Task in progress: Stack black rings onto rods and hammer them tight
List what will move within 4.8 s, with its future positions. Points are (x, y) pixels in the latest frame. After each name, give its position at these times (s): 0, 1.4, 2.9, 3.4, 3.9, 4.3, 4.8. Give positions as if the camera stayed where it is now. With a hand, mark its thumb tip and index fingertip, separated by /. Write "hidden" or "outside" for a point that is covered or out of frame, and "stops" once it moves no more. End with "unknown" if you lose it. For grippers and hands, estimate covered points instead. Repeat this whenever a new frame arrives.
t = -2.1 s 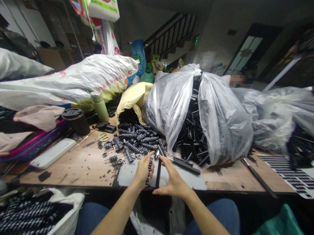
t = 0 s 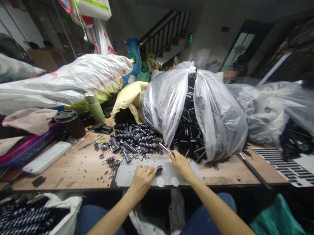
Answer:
small hammer with black grip: (176, 159) (181, 176) (179, 171) stops
stack of black rings: (153, 171) (155, 209) hidden hidden hidden hidden hidden
stack of black rings: hidden hidden (146, 163) (146, 163) (145, 163) (149, 174) (154, 170)
black plastic strip: (159, 150) (159, 150) (154, 169) (154, 170) (153, 172) (153, 173) (157, 171)
left hand: (152, 174)/(158, 168) (132, 152)/(126, 147) (147, 167)/(145, 159) (123, 152)/(121, 146) (143, 152)/(148, 150) (152, 158)/(156, 157) (158, 167)/(159, 161)
right hand: (171, 154)/(171, 156) (179, 173)/(181, 175) (151, 171)/(152, 153) unknown

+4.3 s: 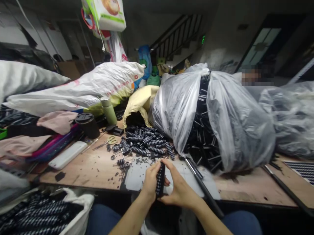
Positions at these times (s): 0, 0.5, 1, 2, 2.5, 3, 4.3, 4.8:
small hammer with black grip: (202, 186) (202, 186) (202, 183) (189, 192) (197, 183) (205, 190) (205, 190) (201, 186)
stack of black rings: (159, 180) (164, 176) (166, 176) (168, 178) hidden hidden hidden hidden
black plastic strip: (162, 180) (167, 177) (169, 175) (171, 178) hidden hidden hidden hidden
stack of black rings: hidden hidden hidden hidden (171, 146) (164, 167) (169, 177) (166, 176)
black plastic strip: (195, 169) (195, 169) (195, 169) (195, 169) (193, 163) (172, 169) (171, 176) (169, 174)
left hand: (162, 163)/(166, 163) (168, 173)/(169, 166) (164, 180)/(169, 172) (171, 184)/(173, 177) (174, 154)/(176, 152) (175, 172)/(172, 174) (168, 179)/(170, 168) (162, 180)/(170, 174)
right hand: (162, 197)/(164, 161) (163, 192)/(167, 165) (202, 187)/(203, 191) (194, 202)/(194, 208) (200, 172)/(198, 173) (174, 179)/(176, 156) (170, 188)/(173, 166) (200, 185)/(202, 193)

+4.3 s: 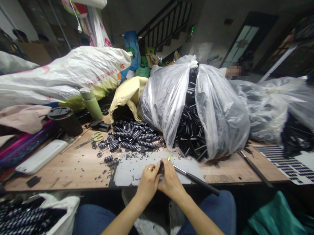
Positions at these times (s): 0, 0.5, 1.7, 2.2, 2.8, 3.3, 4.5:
small hammer with black grip: (191, 177) (189, 175) (184, 171) (186, 178) stops
stack of black rings: (159, 169) (156, 168) (163, 178) hidden hidden hidden hidden
black plastic strip: (161, 168) (159, 167) (165, 177) hidden hidden hidden hidden
stack of black rings: hidden hidden hidden (124, 143) (151, 157) (143, 164) (155, 171)
black plastic strip: hidden hidden hidden hidden (161, 154) (160, 175) (157, 170)
left hand: (158, 172)/(160, 161) (152, 173)/(160, 166) (156, 173)/(161, 165) (128, 143)/(125, 142) (161, 153)/(157, 154) (146, 150)/(149, 149) (160, 154)/(162, 161)
right hand: (160, 179)/(163, 159) (187, 173)/(189, 181) (185, 174)/(187, 181) (181, 141)/(182, 141) (166, 150)/(165, 151) (157, 188)/(163, 159) (153, 187)/(159, 155)

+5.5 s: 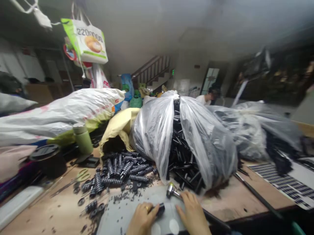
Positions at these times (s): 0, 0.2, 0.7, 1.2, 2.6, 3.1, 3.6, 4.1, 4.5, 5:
small hammer with black grip: (199, 210) (205, 209) (200, 205) (189, 227) (191, 210) (195, 214) stops
stack of black rings: (156, 211) (162, 208) (161, 206) (160, 204) hidden hidden hidden hidden hidden hidden
stack of black rings: hidden hidden hidden hidden (145, 171) (148, 172) (151, 190) (148, 198) (139, 197) (142, 216)
black plastic strip: hidden hidden hidden hidden hidden (183, 178) (158, 193) (157, 188) (156, 189) (154, 201)
right hand: (181, 203)/(180, 194) (191, 205)/(189, 198) (197, 206)/(195, 205) (187, 225)/(188, 232) (190, 195)/(190, 194) (183, 178)/(183, 181) (161, 193)/(159, 194) (156, 206)/(152, 182) (156, 193)/(153, 189) (150, 224)/(150, 183)

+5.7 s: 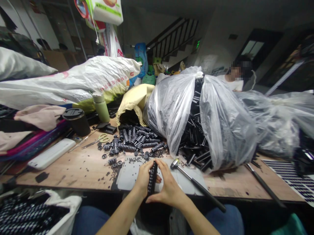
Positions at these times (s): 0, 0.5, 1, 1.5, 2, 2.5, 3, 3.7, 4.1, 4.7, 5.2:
small hammer with black grip: (197, 185) (197, 185) (196, 182) (183, 182) (167, 192) (185, 175) (192, 182) stops
stack of black rings: (151, 179) (155, 179) (157, 174) (155, 175) (153, 178) hidden hidden hidden hidden hidden hidden
black plastic strip: (155, 178) (158, 178) (161, 173) (159, 173) hidden hidden hidden hidden hidden hidden hidden
stack of black rings: hidden hidden hidden hidden hidden (135, 149) (144, 156) (141, 169) (136, 167) stops
left hand: (155, 161)/(158, 161) (160, 166)/(163, 166) (157, 177)/(163, 172) (166, 184)/(164, 171) (164, 185)/(164, 172) (136, 149)/(138, 149) (138, 164)/(140, 166) (144, 169)/(144, 158) (139, 165)/(141, 159) (142, 164)/(143, 158) (142, 163)/(143, 159)
right hand: (147, 203)/(157, 160) (153, 193)/(160, 162) (191, 179)/(193, 183) (182, 182)/(182, 195) (169, 190)/(170, 201) (182, 170)/(184, 175) (156, 150)/(153, 149) (148, 157)/(146, 158) (143, 156)/(142, 158) (149, 159)/(147, 159) (149, 158)/(148, 155)

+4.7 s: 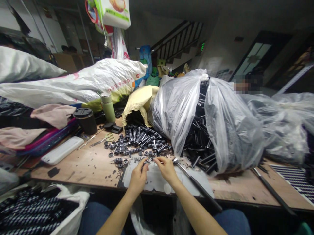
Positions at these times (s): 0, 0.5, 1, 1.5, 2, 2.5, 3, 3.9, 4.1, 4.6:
stack of black rings: (144, 166) (142, 167) (153, 169) (158, 166) (164, 167) (162, 175) (161, 174) (162, 178) (161, 179) (165, 173)
black plastic strip: hidden hidden hidden hidden (173, 162) (166, 175) (167, 176) (165, 178) (164, 179) (168, 172)
left hand: (148, 164)/(148, 158) (148, 162)/(149, 159) (158, 167)/(159, 161) (164, 166)/(161, 160) (174, 171)/(171, 173) (165, 160)/(167, 160) (165, 160)/(166, 156) (166, 163)/(168, 167) (166, 163)/(167, 168) (163, 179)/(169, 171)
right hand: (154, 158)/(152, 159) (154, 157)/(153, 155) (160, 166)/(157, 163) (197, 161)/(199, 157) (172, 174)/(175, 151) (159, 197)/(167, 156) (159, 196)/(170, 159) (160, 201)/(167, 162) (161, 197)/(165, 163) (174, 182)/(178, 167)

